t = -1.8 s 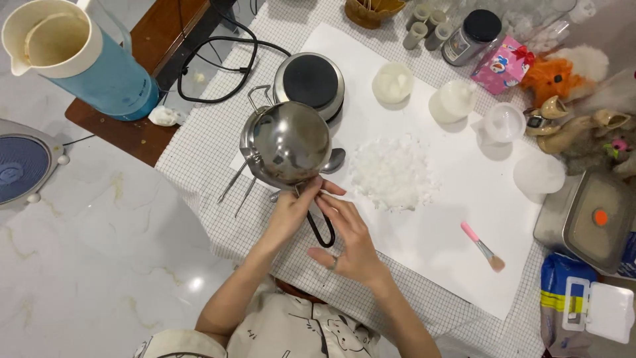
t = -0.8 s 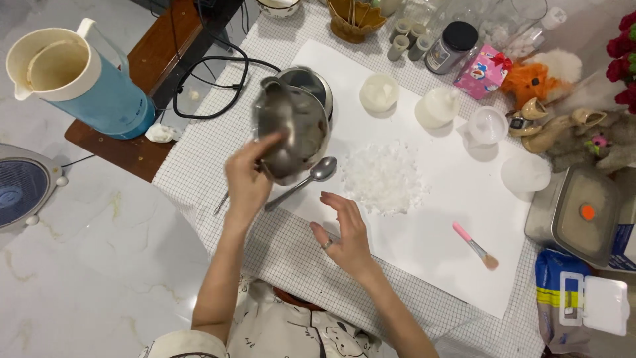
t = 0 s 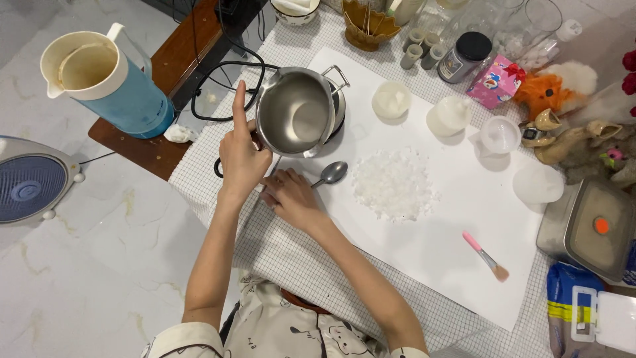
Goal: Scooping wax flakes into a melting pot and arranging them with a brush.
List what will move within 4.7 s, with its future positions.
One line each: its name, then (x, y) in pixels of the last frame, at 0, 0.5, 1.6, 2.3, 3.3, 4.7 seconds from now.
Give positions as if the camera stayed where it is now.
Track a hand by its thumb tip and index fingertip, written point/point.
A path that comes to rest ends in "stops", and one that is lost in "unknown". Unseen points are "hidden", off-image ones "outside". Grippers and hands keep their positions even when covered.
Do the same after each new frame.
steel melting pot with black handle: (295, 113) (339, 151) (337, 184) (307, 130) (267, 123) (261, 106)
white paper tissue: hidden hidden hidden outside outside (330, 84)
left hand: (265, 144)/(240, 82) (300, 167)/(294, 117) (302, 193)/(299, 142) (295, 169)/(273, 116) (277, 121)/(246, 90) (253, 147)/(205, 88)
right hand: (275, 204)/(264, 186) (386, 147)/(348, 132) (381, 172)/(355, 162) (432, 91)/(421, 87) outside (347, 87)/(347, 90)

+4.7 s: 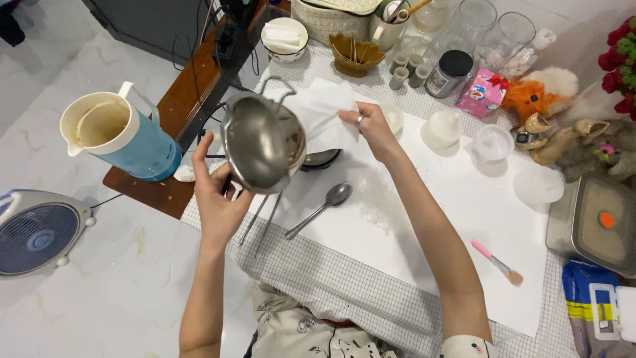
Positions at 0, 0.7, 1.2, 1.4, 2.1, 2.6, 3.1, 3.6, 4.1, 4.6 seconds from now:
steel melting pot with black handle: (261, 142) (306, 120) (310, 115) stops
pink-handled brush: (497, 263) (497, 263) (497, 263) (497, 263) (497, 263) (497, 263) (513, 227) (447, 168) (433, 143) (422, 156)
white paper tissue: (323, 114) (320, 150) stops
left hand: (257, 182)/(209, 134) (280, 154)/(269, 98) (293, 344)/(291, 348) (290, 307)/(301, 313) (303, 328)/(312, 330) (324, 265)/(327, 255) (314, 220)/(306, 221) (314, 221)/(313, 218) (319, 220)/(320, 218) (318, 218)/(320, 217)
right hand: (339, 115)/(340, 117) (349, 132)/(359, 113) outside (393, 346)/(393, 346) outside/(396, 353) (473, 319)/(474, 299) (509, 219)/(518, 216) (459, 160)/(456, 164) (442, 142)/(438, 138) (431, 145)/(426, 154)

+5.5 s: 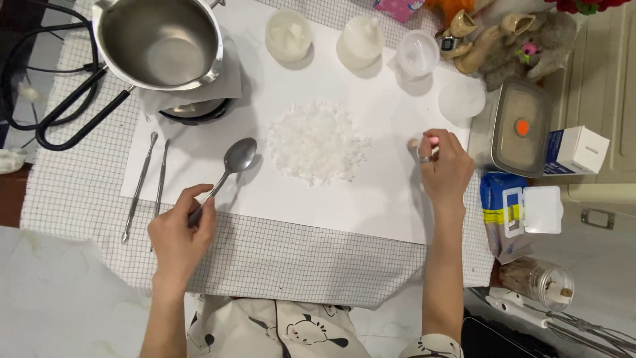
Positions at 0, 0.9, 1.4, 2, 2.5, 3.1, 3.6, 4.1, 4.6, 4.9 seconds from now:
metal spoon: (223, 178) (251, 185) (290, 173) (292, 175) (298, 175) (287, 172) (207, 129) (113, 61) (101, 56) (118, 52)
pink-handled brush: (424, 147) (377, 179) (334, 156) (343, 160) (360, 167) (376, 147) stops
spoonful of white wax flakes: hidden hidden (306, 154) (315, 158) (319, 157) (312, 152) (247, 97) (151, 24) (175, 58) (175, 58)
left hand: (207, 200)/(210, 194) (240, 202)/(244, 194) (280, 188)/(284, 180) (280, 190)/(280, 185) (284, 194)/(287, 190) (270, 189)/(276, 187) (177, 152)/(186, 152) (84, 82)/(96, 80) (83, 85)/(87, 84) (97, 92)/(100, 93)
right hand: (428, 136)/(426, 140) (381, 168)/(378, 175) (337, 159)/(332, 156) (343, 161)/(340, 161) (369, 173)/(364, 169) (409, 141)/(398, 143) stops

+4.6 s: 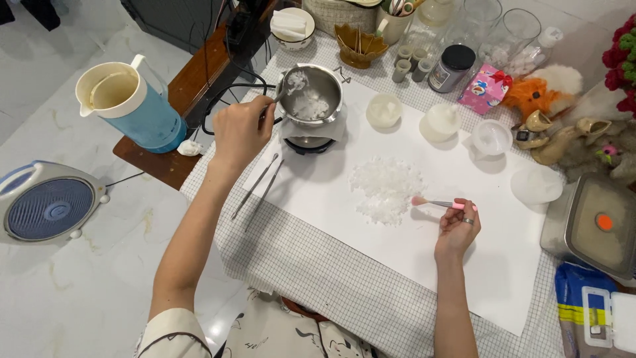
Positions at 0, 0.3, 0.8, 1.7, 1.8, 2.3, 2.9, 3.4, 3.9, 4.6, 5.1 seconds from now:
metal spoon: (279, 96) (290, 95) (283, 100) (276, 104) (277, 108) (271, 111) (287, 137) (330, 181) stops
pink-handled brush: (439, 203) (440, 204) (440, 203) (327, 112) (305, 115) (319, 103) (326, 133) (490, 189) (457, 199) (461, 194) (479, 199)
left hand: (269, 107)/(270, 107) (275, 110)/(275, 112) (275, 107)/(276, 108) (261, 116)/(266, 114) (265, 119)/(267, 118) (258, 120)/(260, 120) (273, 151)/(272, 147) (319, 196)/(321, 188) (320, 195)/(325, 187) stops
right hand: (470, 201)/(457, 200) (470, 201)/(457, 200) (469, 201)/(457, 200) (336, 133)/(333, 120) (316, 136)/(312, 121) (331, 123)/(327, 110) (347, 150)/(340, 140) (495, 196)/(502, 194) (467, 194)/(458, 194) (473, 194)/(464, 192) (482, 198)/(479, 197)

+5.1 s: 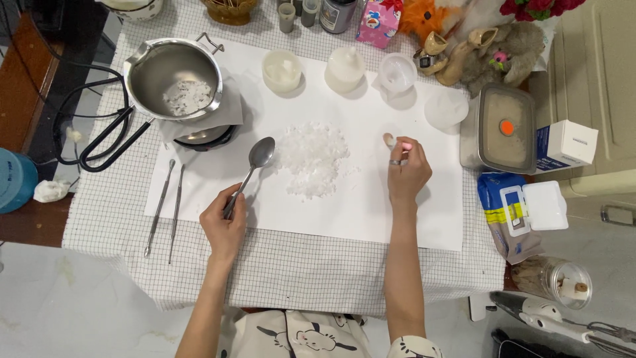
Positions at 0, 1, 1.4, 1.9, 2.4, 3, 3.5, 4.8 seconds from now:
pink-handled brush: (397, 143) (429, 139) (481, 152) (452, 182) (459, 233) (433, 207) (428, 202) (348, 183)
right hand: (400, 142)/(398, 141) (418, 138)/(415, 116) (474, 154)/(462, 155) (443, 162)/(443, 176) (446, 219)/(452, 230) (433, 217)/(426, 203) (421, 199)/(424, 206) (345, 182)/(345, 179)

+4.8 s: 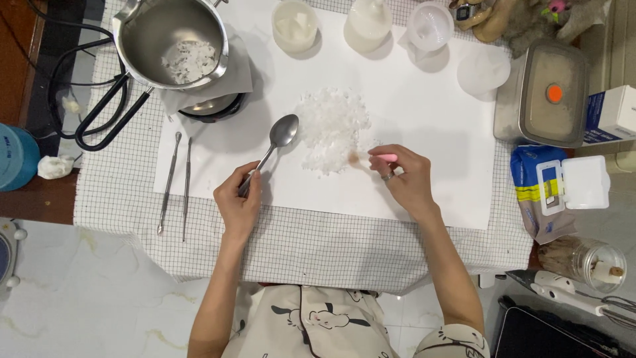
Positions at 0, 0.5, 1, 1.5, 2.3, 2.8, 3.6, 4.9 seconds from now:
pink-handled brush: (374, 158) (374, 169) (375, 156) (384, 151) (413, 153) (398, 150) (454, 186) (442, 151)
right hand: (370, 157)/(370, 154) (375, 165)/(374, 168) (375, 159)/(374, 154) (384, 155)/(383, 148) (419, 140)/(415, 150) (373, 158)/(362, 146) (409, 190)/(417, 180) (435, 145)/(432, 155)

